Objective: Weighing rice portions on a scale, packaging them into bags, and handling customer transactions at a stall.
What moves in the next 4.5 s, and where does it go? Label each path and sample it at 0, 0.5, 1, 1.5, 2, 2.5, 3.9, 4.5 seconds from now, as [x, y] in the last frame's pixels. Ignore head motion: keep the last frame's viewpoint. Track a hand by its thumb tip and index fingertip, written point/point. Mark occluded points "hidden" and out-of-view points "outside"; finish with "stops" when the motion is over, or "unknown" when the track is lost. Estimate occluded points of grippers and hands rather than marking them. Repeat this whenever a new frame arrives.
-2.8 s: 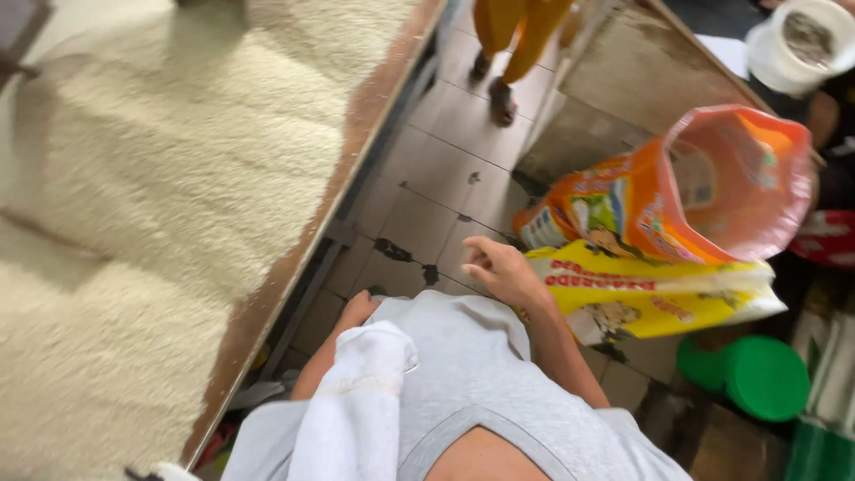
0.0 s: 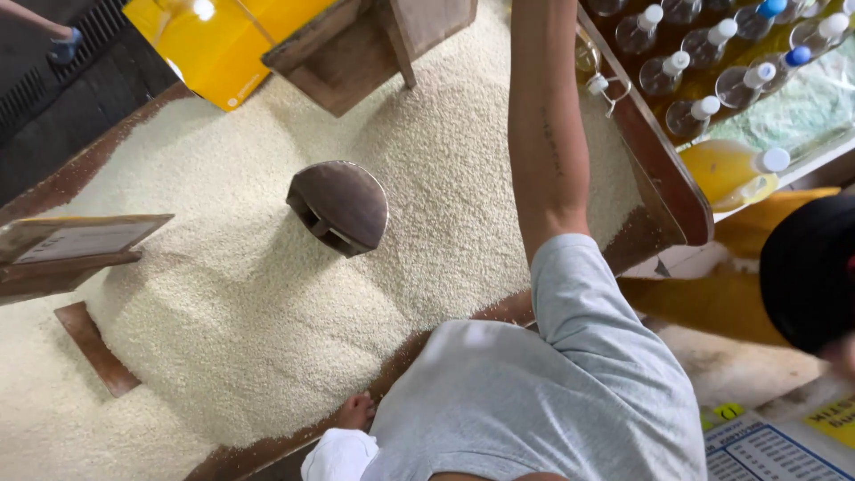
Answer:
orange folded banknote: hidden hidden hidden [441, 299] [438, 374] outside outside outside
small bunch of coins: hidden hidden hidden [487, 288] [502, 401] hidden hidden hidden
left hand: [367, 391]/[372, 397] [368, 378]/[371, 379] [448, 283]/[445, 265] [432, 302]/[427, 305] [431, 383]/[427, 376] outside outside outside

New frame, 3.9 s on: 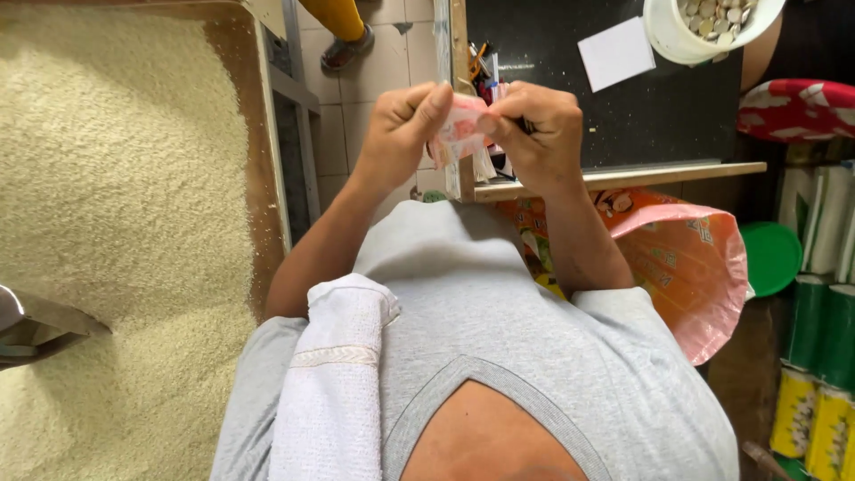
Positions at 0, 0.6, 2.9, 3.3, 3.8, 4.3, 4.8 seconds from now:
orange folded banknote: [461, 128] [509, 96] hidden hidden hidden hidden hidden
left hand: [448, 96]/[443, 138] [526, 129]/[523, 96] [548, 145]/[544, 155] [352, 179]/[356, 189] [215, 339]/[227, 338] [172, 396]/[190, 388] [165, 357]/[179, 350]
right hand: [482, 127]/[481, 127] [550, 72]/[551, 96] outside [535, 93]/[501, 66] [187, 353]/[171, 340] [42, 375]/[45, 369] outside

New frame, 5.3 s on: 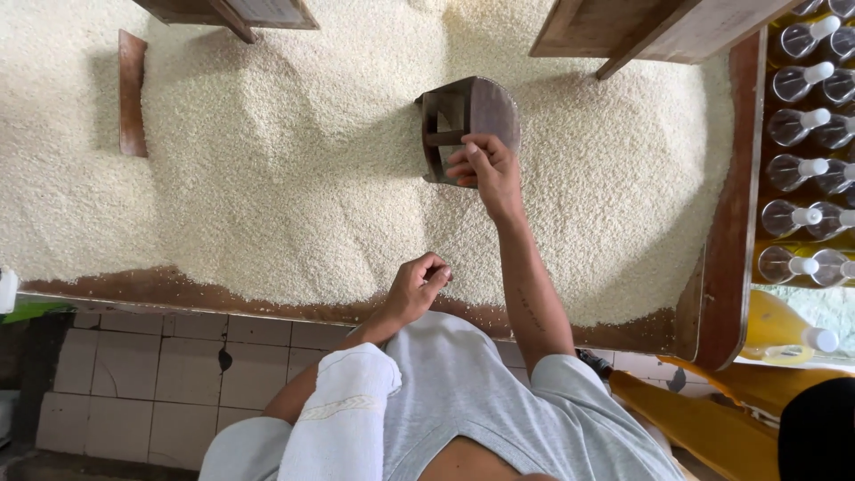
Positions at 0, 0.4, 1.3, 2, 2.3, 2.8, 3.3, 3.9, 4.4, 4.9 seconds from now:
white-capped bottle of yellow oil: [779, 265] [779, 265] [779, 265] [779, 265] [779, 265] [779, 265] [779, 265] [779, 265] [778, 266] [692, 376]
left hand: [449, 268]/[448, 279] [464, 274]/[461, 284] [440, 290]/[441, 299] [553, 289]/[550, 298] [595, 300]/[590, 309] [621, 319]/[616, 325] [640, 325]/[631, 333] [626, 323]/[616, 331] [620, 330]/[614, 336] [518, 348]/[517, 355]
right hand: [473, 145]/[464, 140] [474, 149]/[464, 144] [515, 210]/[508, 207] [839, 235]/outside [772, 249]/[823, 245] [765, 253]/[782, 261] [773, 263]/[788, 271] [773, 262]/[788, 270] [795, 254]/[814, 260] [731, 374]/[752, 365]

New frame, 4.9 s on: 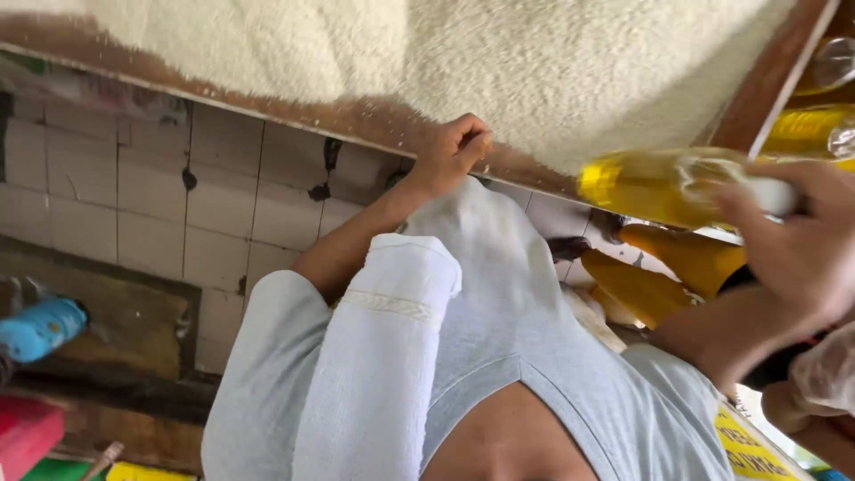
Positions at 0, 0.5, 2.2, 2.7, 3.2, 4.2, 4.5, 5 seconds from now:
white-capped bottle of yellow oil: [675, 187] [379, 118] [400, 126] stops
white plastic string loop: hidden hidden hidden hidden hidden [344, 293] [386, 212] [442, 145]
left hand: [487, 136]/[485, 148] [374, 147]/[375, 118] [408, 58]/[394, 52] [404, 224]/[389, 234] [280, 178]/[260, 161] [260, 352]/[261, 332] [302, 230]/[309, 225] [368, 176]/[355, 179]
right hand: [720, 184]/[750, 173] [374, 127]/[378, 101] [851, 251]/outside outside unknown

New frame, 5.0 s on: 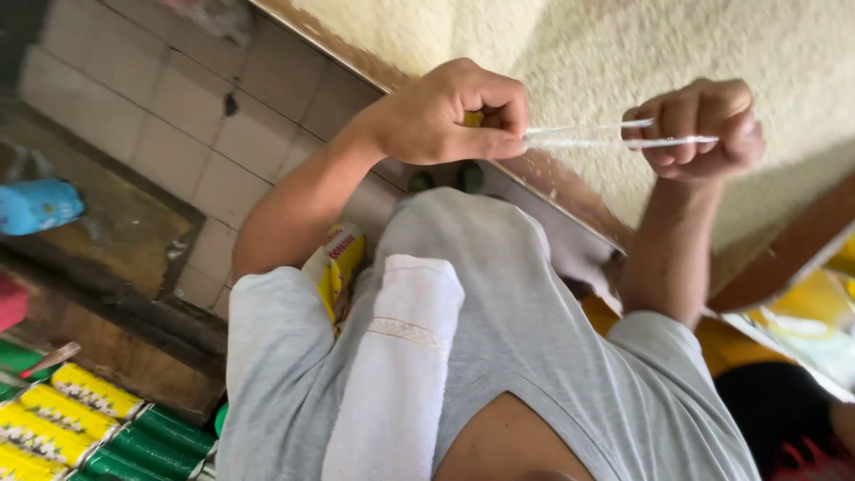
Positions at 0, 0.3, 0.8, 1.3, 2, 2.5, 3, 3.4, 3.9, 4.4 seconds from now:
white-capped bottle of yellow oil: [472, 120] [472, 120] [472, 120] [511, 100] [505, 95] [506, 92] [500, 102] [499, 101] [499, 101] [536, 19]
white plastic string loop: [598, 136] [552, 124] [508, 111] hidden hidden [479, 97] [464, 106] [487, 112] [490, 109] [543, 75]
left hand: [517, 143]/[498, 142] [473, 37]/[468, 56] [506, 122]/[505, 102] [507, 101]/[526, 69] [510, 92]/[532, 73] [513, 93]/[527, 75] [493, 115]/[526, 78] outside [231, 70]/[249, 94] outside
right hand: [729, 120]/[704, 147] [582, 56]/[589, 80] [497, 125]/[490, 109] [479, 112]/[481, 113] [463, 107]/[461, 120] [442, 114]/[442, 122] [438, 114]/[436, 110] [452, 127]/[452, 124] [463, 121]/[461, 119] [506, 69]/[499, 77]

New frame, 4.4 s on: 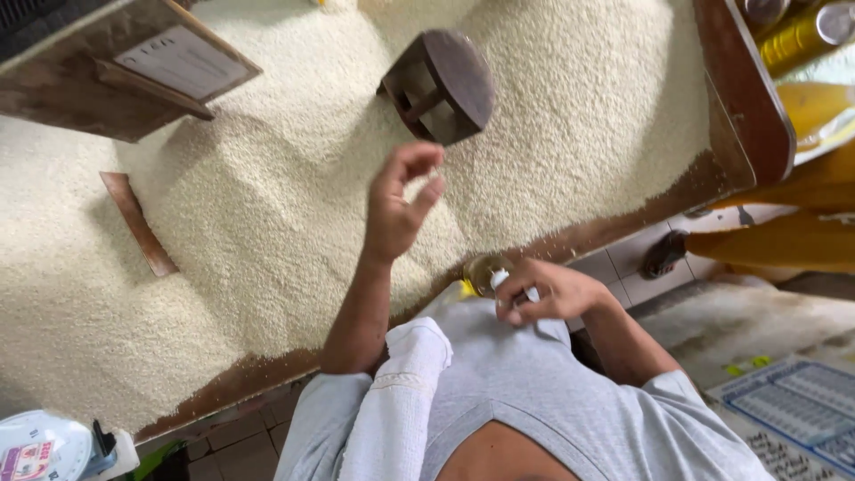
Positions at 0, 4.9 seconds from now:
white-capped bottle of yellow oil: [486, 277] [338, 11]
white plastic string loop: [524, 294] outside
left hand: [446, 182]/[438, 155] [327, 185]/[332, 182]

